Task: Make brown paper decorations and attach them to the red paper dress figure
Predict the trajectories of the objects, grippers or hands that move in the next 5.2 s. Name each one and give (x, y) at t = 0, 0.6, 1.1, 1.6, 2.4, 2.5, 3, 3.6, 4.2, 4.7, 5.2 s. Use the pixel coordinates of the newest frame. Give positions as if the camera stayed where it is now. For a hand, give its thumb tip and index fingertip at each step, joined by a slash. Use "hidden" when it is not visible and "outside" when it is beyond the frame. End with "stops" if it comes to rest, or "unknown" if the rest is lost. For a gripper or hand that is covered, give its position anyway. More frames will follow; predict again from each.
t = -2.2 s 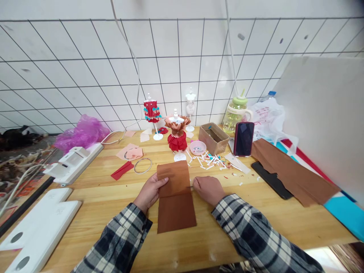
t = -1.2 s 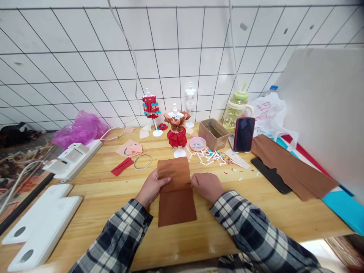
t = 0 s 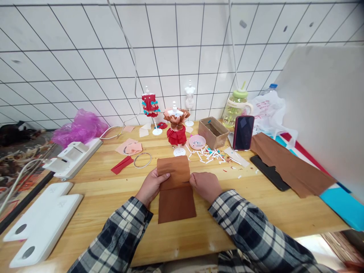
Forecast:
right hand: (192, 175)/(195, 182) (191, 175)/(195, 182) (191, 174)/(194, 177) (191, 174)/(193, 175) (192, 174)/(194, 176) (192, 175)/(194, 177) (190, 175)/(192, 177) (189, 175)/(191, 178) (187, 175)/(190, 178) stops

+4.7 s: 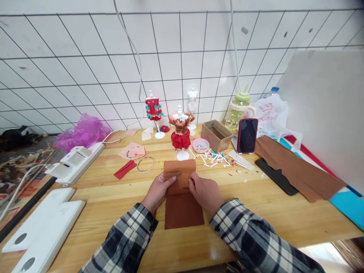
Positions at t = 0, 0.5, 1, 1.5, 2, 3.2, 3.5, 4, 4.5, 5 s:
folded brown paper piece: (184, 211) (183, 211) (184, 210) (184, 210) (183, 210) (184, 209) (185, 210) (187, 212) (189, 215) (192, 216)

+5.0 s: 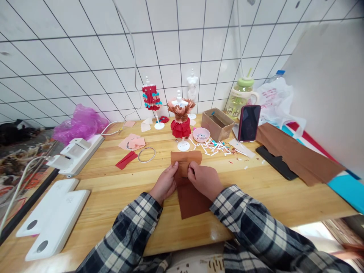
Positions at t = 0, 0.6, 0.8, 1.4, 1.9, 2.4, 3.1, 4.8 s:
brown paper square: (185, 164) (184, 163) (185, 163) (185, 163) (185, 163) (184, 162) (183, 163) (215, 162)
folded brown paper piece: (193, 201) (194, 201) (195, 202) (195, 202) (194, 203) (195, 203) (195, 204) (200, 207)
left hand: (180, 163)/(185, 159) (181, 164)/(188, 160) (182, 165)/(189, 162) (182, 165)/(188, 163) (182, 165)/(188, 162) (182, 165)/(189, 162) (181, 165)/(189, 164) (198, 208)/(197, 198)
right hand: (190, 169)/(193, 172) (189, 170)/(192, 172) (189, 170)/(192, 173) (189, 170)/(192, 173) (190, 171)/(192, 174) (190, 171)/(192, 173) (189, 171)/(192, 173) (218, 150)/(215, 152)

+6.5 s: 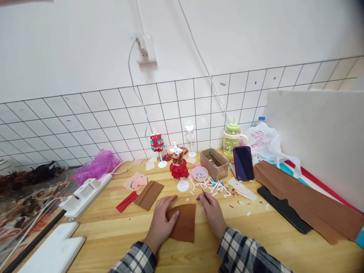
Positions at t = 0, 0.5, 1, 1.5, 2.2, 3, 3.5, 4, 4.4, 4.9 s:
brown paper square: (183, 222) (184, 222) (184, 222) (184, 222) (184, 222) (187, 222) (185, 219) (185, 224) (169, 198) (173, 200)
small black thread snips: (206, 198) (201, 199) (195, 199) (195, 199) (195, 199) (199, 200) (200, 208) (201, 203) (192, 216) (190, 238)
red paper dress figure with brown ruffle: (179, 166) (181, 173) (178, 168) (180, 171) (171, 167) (175, 174) stops
left hand: (177, 209)/(177, 198) (184, 187)/(185, 186) (184, 188)/(188, 188) (187, 191)/(189, 194) (179, 185)/(182, 183) (184, 212)/(178, 209) (182, 221)/(186, 214) (183, 224)/(185, 223) (170, 203)/(168, 193) (173, 205)/(170, 195)
right hand: (200, 195)/(198, 200) (197, 197)/(196, 186) (185, 162)/(190, 152) (186, 160)/(192, 152) (193, 191)/(190, 181) (197, 205)/(199, 197) (196, 209)/(195, 209) (196, 203)/(195, 198) (190, 206)/(189, 217) (181, 220)/(186, 228)

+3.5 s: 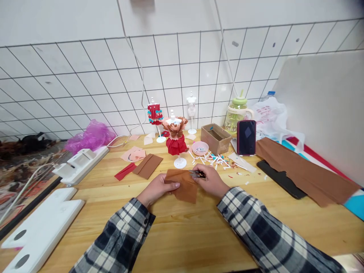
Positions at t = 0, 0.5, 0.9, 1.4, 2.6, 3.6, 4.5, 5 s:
brown paper square: (183, 185) (183, 189) (167, 166) (171, 169) (171, 169) (174, 168) stops
small black thread snips: (198, 174) (200, 170) (190, 181) (188, 199) (187, 200) (190, 200) stops
left hand: (180, 186)/(184, 181) (181, 189)/(183, 188) (168, 171)/(165, 162) (171, 173)/(167, 165) (171, 172)/(167, 163) (175, 175)/(170, 163) (176, 175)/(169, 161) (177, 177)/(172, 162)
right hand: (194, 177)/(193, 176) (194, 171)/(194, 167) (189, 174)/(187, 184) (180, 185)/(183, 193) (178, 187)/(181, 194) (181, 184)/(182, 192) stops

